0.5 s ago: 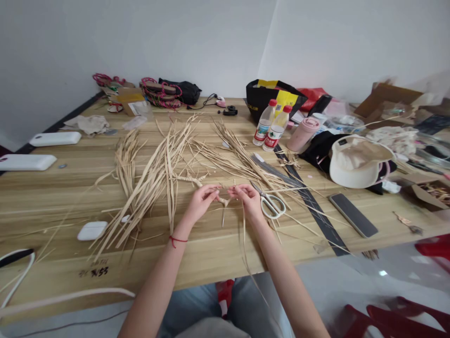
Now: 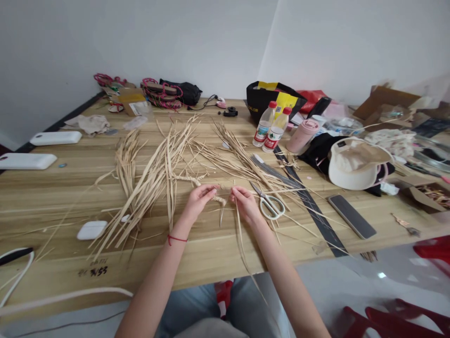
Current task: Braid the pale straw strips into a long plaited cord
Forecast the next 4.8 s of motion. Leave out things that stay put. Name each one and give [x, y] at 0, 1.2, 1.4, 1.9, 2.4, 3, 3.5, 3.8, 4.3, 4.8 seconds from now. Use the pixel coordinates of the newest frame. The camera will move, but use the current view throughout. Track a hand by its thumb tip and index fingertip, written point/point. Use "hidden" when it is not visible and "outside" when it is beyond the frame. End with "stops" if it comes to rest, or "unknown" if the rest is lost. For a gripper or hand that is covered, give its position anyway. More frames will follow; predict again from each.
left hand: [217, 192]/[219, 188] [221, 195]/[221, 190] [224, 197]/[222, 193] [224, 197]/[222, 193] [222, 197]/[224, 196] stops
right hand: [234, 192]/[233, 190] [230, 195]/[228, 194] [228, 197]/[227, 195] stops

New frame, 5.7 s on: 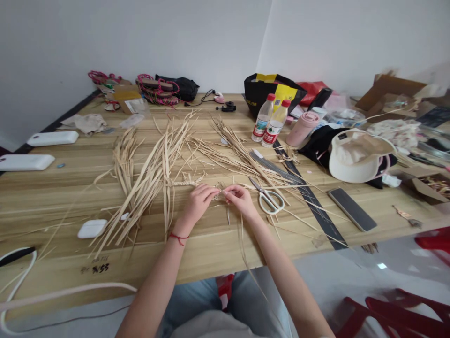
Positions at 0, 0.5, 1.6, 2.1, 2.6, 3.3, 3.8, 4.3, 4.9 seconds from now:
plaited straw cord: [196, 185] [196, 185] [196, 187] [198, 191] [198, 194] [200, 195] [196, 198] [193, 200] [192, 200]
left hand: [218, 194]/[221, 194] [218, 193]/[220, 193] [218, 191]/[220, 192] [224, 194]/[224, 194] [226, 197]/[226, 197] [227, 198]/[227, 197] [223, 198]/[225, 197] stops
right hand: [224, 194]/[224, 193] [224, 193]/[224, 193] [223, 193]/[224, 192] [226, 200]/[226, 202] [228, 200]/[224, 203] [234, 194]/[236, 194] [222, 195]/[226, 203] [223, 192]/[227, 197] [222, 195]/[225, 199]

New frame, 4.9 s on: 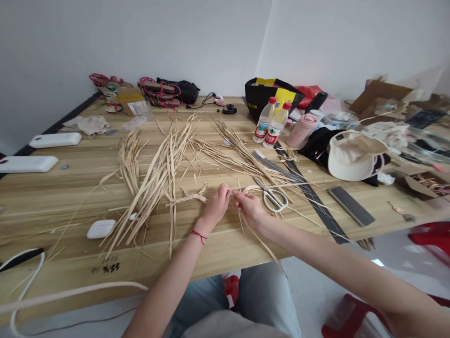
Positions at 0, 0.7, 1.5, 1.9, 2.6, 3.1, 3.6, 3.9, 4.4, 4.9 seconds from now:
long thin straw strip: hidden hidden hidden hidden [277, 183] [279, 176] [286, 191] [291, 201] [294, 200] [296, 203]
left hand: [229, 193]/[231, 193] [230, 194]/[230, 194] [233, 196]/[233, 198] [231, 196]/[232, 197] [222, 193]/[227, 196] [219, 194]/[225, 194] [222, 191]/[226, 192] [223, 190]/[226, 194] [225, 190]/[227, 197] [226, 193]/[229, 197]
right hand: [231, 193]/[234, 196] [235, 195]/[234, 194] [243, 199]/[241, 202] [241, 200]/[238, 201] [242, 172]/[240, 168] [239, 137]/[237, 142] unknown

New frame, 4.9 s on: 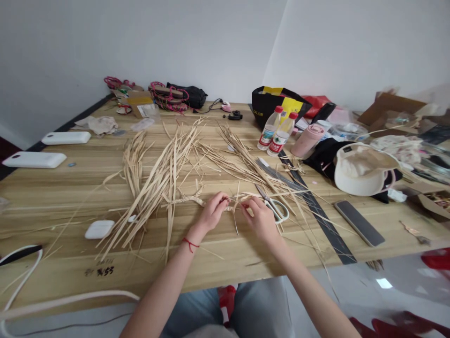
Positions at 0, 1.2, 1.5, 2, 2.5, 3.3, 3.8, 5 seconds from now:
long thin straw strip: [299, 217] [306, 229] [307, 228] [308, 229] [307, 229] [306, 230] [305, 217] [305, 210]
right hand: [244, 207]/[241, 207] [238, 201]/[237, 202] [244, 201]/[244, 203] [241, 196]/[240, 198] [228, 205]/[226, 205] [237, 200]/[235, 201] [238, 197]/[235, 201] [236, 204]/[234, 204]

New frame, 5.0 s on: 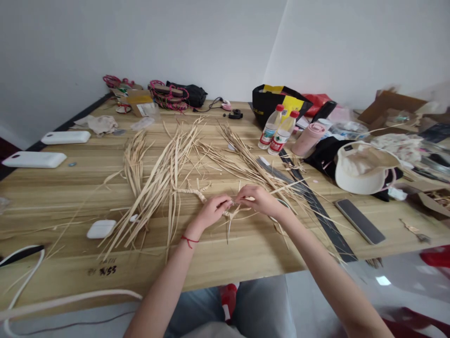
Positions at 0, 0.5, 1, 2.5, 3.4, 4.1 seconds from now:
long thin straw strip: [307, 208] [306, 210] [307, 210] [304, 218] [298, 225] [299, 227]
right hand: [238, 203]/[235, 204] [239, 206]/[235, 206] [239, 205]/[236, 207] [238, 205]/[236, 207] [245, 207]/[242, 208] [238, 213]/[234, 211]

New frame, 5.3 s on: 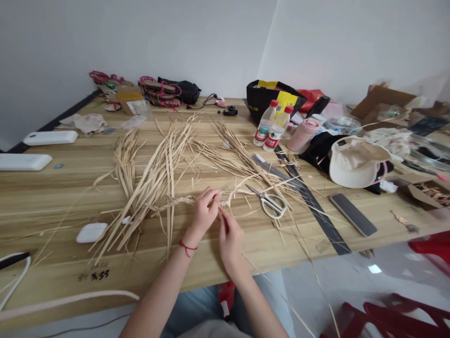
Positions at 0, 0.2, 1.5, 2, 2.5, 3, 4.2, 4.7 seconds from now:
right hand: [223, 220]/[218, 209] [226, 210]/[224, 209] [248, 198]/[245, 201] [237, 214]/[237, 218] [226, 217]/[226, 219] [233, 202]/[229, 199] [219, 215]/[219, 212] [245, 202]/[245, 204]

